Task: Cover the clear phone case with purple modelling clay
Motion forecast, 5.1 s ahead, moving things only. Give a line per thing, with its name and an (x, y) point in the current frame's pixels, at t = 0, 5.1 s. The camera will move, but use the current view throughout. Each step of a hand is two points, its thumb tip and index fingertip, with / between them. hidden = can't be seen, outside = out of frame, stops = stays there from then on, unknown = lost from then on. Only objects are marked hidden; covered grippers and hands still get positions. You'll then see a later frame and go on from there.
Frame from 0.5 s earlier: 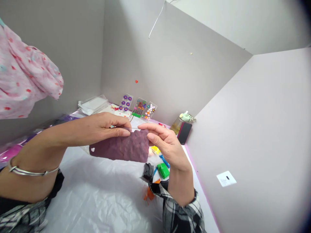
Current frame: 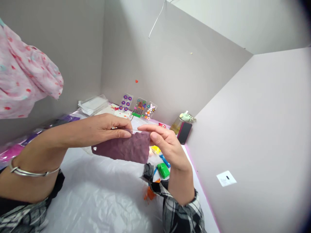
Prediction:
phone case covered in purple clay: (121, 147) (104, 184)
right hand: (146, 134)/(138, 129) (124, 157)/(123, 155)

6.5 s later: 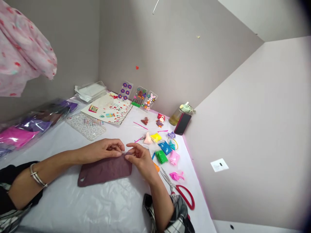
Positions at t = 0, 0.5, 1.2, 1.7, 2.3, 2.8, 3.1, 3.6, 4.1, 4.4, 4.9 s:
left hand: (123, 154)/(124, 154) (121, 156)/(121, 159) (121, 157)/(121, 156) (123, 154)/(121, 157) (122, 155)/(118, 157) (117, 154)/(118, 157) (118, 158)/(118, 160) (119, 158)/(119, 160) (118, 160)/(119, 162) (118, 163)/(118, 164) (118, 158)/(119, 161)
right hand: (124, 157)/(126, 146) (122, 157)/(123, 150) (126, 154)/(126, 151) (126, 154)/(124, 152) (124, 154)/(123, 153) (123, 155)/(124, 150) (121, 157)/(123, 152) (121, 157)/(122, 153) (119, 157)/(121, 156) (118, 157)/(121, 158) (123, 153)/(124, 155)

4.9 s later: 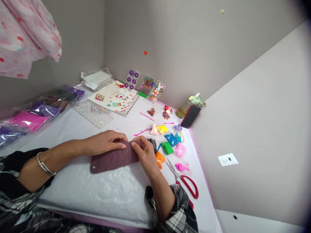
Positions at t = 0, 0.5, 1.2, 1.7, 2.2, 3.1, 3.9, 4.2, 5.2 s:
phone case covered in purple clay: (116, 158) (115, 159) (116, 155) (115, 157) (115, 158) (115, 153) (109, 160) (104, 162) (103, 163)
left hand: (126, 146)/(126, 149) (127, 149)/(125, 151) (126, 145)/(124, 146) (127, 147)/(124, 148) (127, 147)/(124, 148) (129, 142)/(122, 145) (130, 142)/(126, 144) (129, 141)/(123, 143) (128, 148)/(123, 147)
right hand: (131, 142)/(131, 144) (131, 141)/(130, 147) (137, 140)/(133, 143) (134, 141)/(133, 145) (130, 144)/(130, 146) (132, 147)/(131, 142) (129, 144)/(130, 147) (123, 149)/(124, 149) (125, 147)/(125, 149)

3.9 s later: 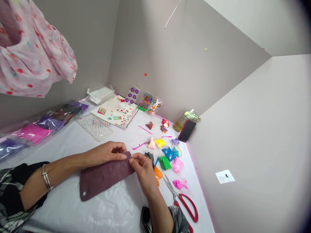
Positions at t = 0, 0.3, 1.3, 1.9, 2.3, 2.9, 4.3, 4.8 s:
phone case covered in purple clay: (107, 175) (101, 177) (101, 178) (103, 180) (103, 178) (104, 185) (106, 182) (120, 166)
left hand: (129, 157)/(125, 158) (127, 155)/(122, 157) (126, 162)/(121, 161) (125, 157)/(120, 160) (126, 157)/(119, 159) (125, 160)/(120, 162) (127, 148)/(127, 153) (130, 140)/(130, 142)
right hand: (128, 158)/(128, 162) (121, 164)/(122, 163) (123, 161)/(124, 164) (125, 161)/(126, 166) (124, 161)/(124, 165) (124, 162)/(126, 168) (123, 166)/(125, 160) (132, 147)/(134, 143)

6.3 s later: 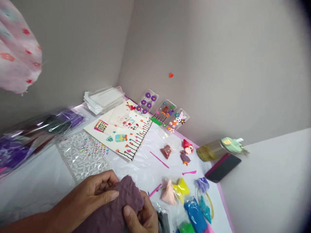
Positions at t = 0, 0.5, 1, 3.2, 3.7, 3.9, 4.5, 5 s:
phone case covered in purple clay: (110, 214) (106, 217) (104, 217) (113, 206) (112, 207) (112, 208) (106, 218) (104, 223)
left hand: (122, 193)/(121, 195) (123, 191)/(116, 196) (122, 182)/(114, 192) (119, 190)/(109, 193) (121, 187)/(109, 192) (121, 183)/(109, 194) (121, 186)/(110, 198) (120, 194)/(108, 202)

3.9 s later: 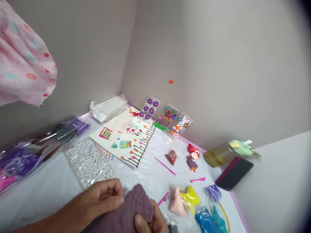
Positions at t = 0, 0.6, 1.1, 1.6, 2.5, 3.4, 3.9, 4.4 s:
phone case covered in purple clay: (118, 219) (112, 230) outside outside outside outside outside outside
left hand: (126, 191)/(114, 204) (126, 195)/(115, 208) (126, 203)/(113, 213) (127, 202)/(116, 212) (127, 209)/(120, 211) (124, 201)/(117, 214) (124, 197)/(112, 216) (123, 192)/(113, 213)

